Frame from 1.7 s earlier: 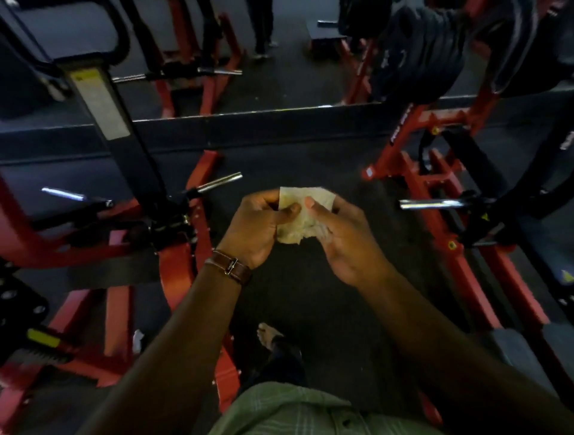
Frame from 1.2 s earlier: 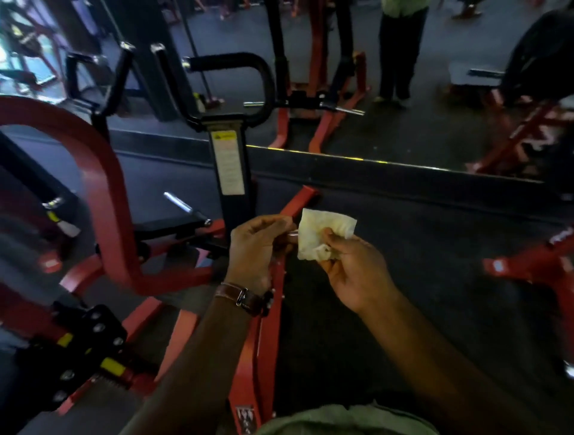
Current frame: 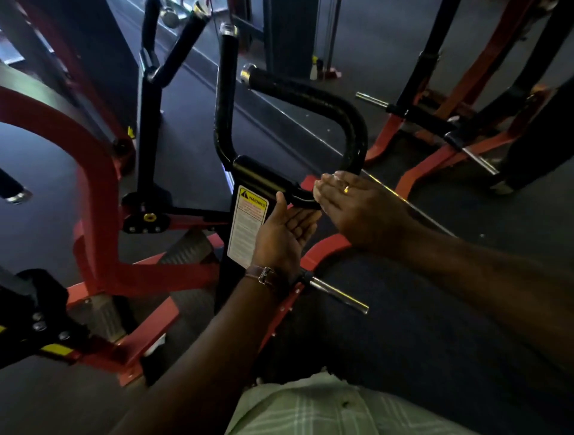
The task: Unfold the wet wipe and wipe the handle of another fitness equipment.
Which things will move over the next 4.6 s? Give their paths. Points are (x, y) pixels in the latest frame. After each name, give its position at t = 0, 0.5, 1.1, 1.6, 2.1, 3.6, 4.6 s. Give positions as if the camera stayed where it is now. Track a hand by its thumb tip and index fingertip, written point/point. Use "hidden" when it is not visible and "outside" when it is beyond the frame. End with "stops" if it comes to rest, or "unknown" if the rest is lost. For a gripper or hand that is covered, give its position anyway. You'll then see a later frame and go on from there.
white wet wipe: hidden (335, 226) (329, 187) (324, 195) (312, 218) (308, 186) (340, 176)
left hand: (285, 196)/(308, 206) (302, 207)/(294, 203) (297, 202)/(295, 183) (297, 202)/(294, 184) (287, 199)/(295, 183) (297, 199)/(301, 182) (297, 206)/(302, 186)
right hand: (333, 200)/(322, 183) (334, 223)/(330, 211) (334, 191)/(322, 192) (323, 197)/(314, 198) (317, 215)/(309, 204) (305, 196)/(310, 203) (335, 177)/(341, 159)

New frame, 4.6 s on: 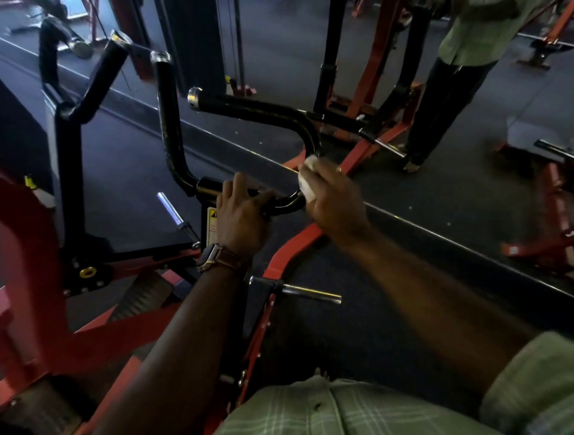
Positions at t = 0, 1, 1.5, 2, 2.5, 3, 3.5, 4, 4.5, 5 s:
white wet wipe: (308, 178) (325, 138) (321, 150) (308, 127) (310, 106) (322, 140) (314, 162) (306, 144) (292, 117) (276, 107)
left hand: (271, 214)/(271, 195) (297, 212)/(284, 201) (295, 184)/(276, 209) (291, 185)/(281, 184) (263, 147)/(265, 153) (267, 140)/(268, 153) (273, 147)/(271, 162) (273, 157)/(268, 170) (261, 148)/(268, 162) (243, 135)/(255, 148)
right hand: (304, 179)/(304, 162) (324, 145)/(326, 134) (324, 149)/(325, 153) (303, 137)/(303, 134) (306, 108)/(305, 111) (313, 142)/(299, 149) (312, 166)/(306, 151) (305, 159)/(303, 144) (299, 115)/(299, 106) (277, 105)/(271, 96)

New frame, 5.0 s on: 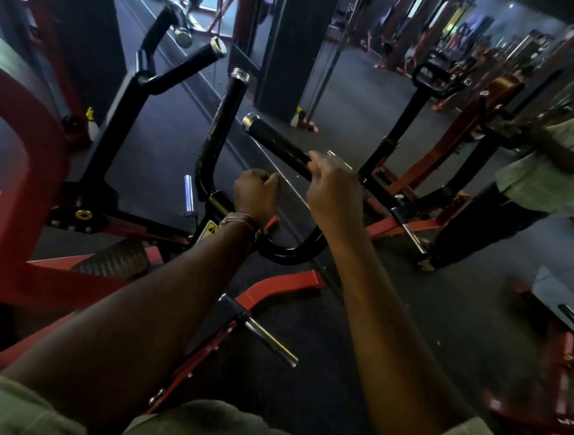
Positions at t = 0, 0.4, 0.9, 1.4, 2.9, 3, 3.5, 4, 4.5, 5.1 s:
white wet wipe: (315, 165) (306, 153) (297, 138) (307, 152) (286, 132) (267, 117) (265, 123) (263, 128) (290, 133) (248, 114)
left hand: (275, 172)/(279, 189) (281, 180)/(284, 194) (282, 185)/(280, 199) (280, 179)/(275, 194) (243, 162)/(246, 175) (242, 162)/(244, 173) (265, 170)/(258, 179) (261, 163)/(258, 169) (262, 162)/(260, 167) (256, 160)/(254, 170)
right hand: (316, 164)/(316, 153) (292, 173)/(298, 149) (293, 171)/(289, 148) (307, 157)/(302, 153) (281, 161)/(273, 132) (264, 141)/(259, 114) (257, 128)/(261, 124) (276, 133)/(261, 142) (278, 140)/(280, 148) (252, 138)/(244, 114)

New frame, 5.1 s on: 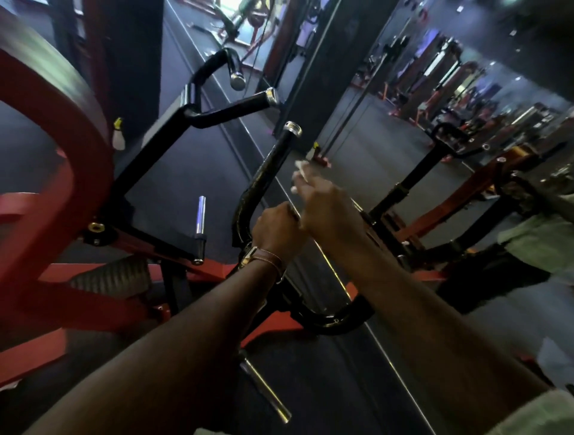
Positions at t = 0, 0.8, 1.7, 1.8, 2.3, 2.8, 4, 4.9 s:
white wet wipe: (300, 170) (289, 174) (312, 203) (313, 205) (347, 206) hidden (245, 206) (245, 178)
left hand: (299, 214)/(296, 225) (288, 218)/(287, 226) (287, 214)/(289, 224) (289, 215)/(289, 225) (291, 217)/(289, 225) (299, 226)/(294, 236) (268, 251)/(252, 233) (259, 258)/(260, 253)
right hand: (301, 194)/(296, 169) (291, 170)/(289, 179) (321, 185)/(315, 197) (320, 184)/(316, 196) (346, 206)/(357, 227) (333, 201)/(327, 202) (253, 212)/(245, 201) (245, 185)/(246, 189)

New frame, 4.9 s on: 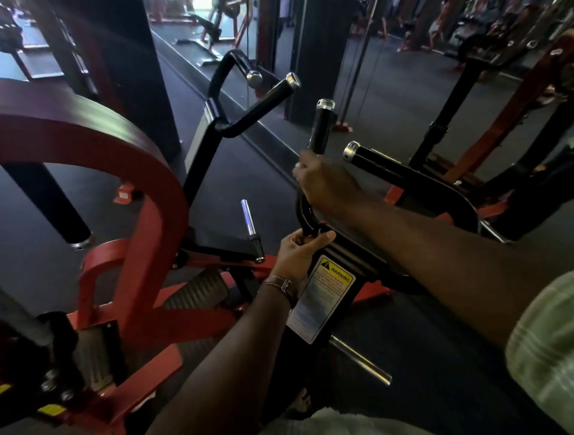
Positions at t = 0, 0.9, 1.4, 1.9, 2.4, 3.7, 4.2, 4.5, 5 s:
white wet wipe: (298, 169) (297, 189) (318, 176) hidden hidden (294, 169) (305, 165) (311, 163) (321, 159)
left hand: (334, 239)/(332, 235) (317, 231)/(326, 233) (306, 224)/(328, 235) (304, 225)/(323, 234) (309, 222)/(320, 232) (258, 218)/(296, 211) (296, 212)/(317, 213) unknown
right hand: (300, 176)/(301, 179) (304, 197)/(302, 203) (317, 188)/(316, 182) (312, 218)/(298, 207) (307, 204)/(300, 198) (284, 199)/(290, 199) unknown

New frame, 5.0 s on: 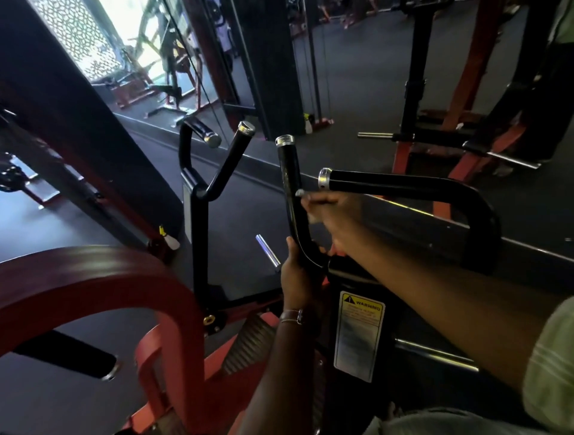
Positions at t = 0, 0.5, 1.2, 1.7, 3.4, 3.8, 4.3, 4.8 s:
white wet wipe: (300, 194) (295, 206) hidden hidden (288, 160) (298, 147) (303, 163) hidden
left hand: (293, 234)/(317, 246) (297, 236)/(321, 244) (287, 211)/(310, 225) (285, 212)/(308, 223) (293, 223)/(310, 223) (290, 227)/(307, 228) (288, 228)/(299, 223) (291, 225)/(307, 228)
right hand: (299, 203)/(303, 202) (294, 207)/(299, 202) (283, 185)/(287, 186) (278, 171)/(277, 171) (294, 161)/(287, 165) (295, 154)/(294, 147) (296, 192)/(287, 193) (285, 192)/(279, 194)

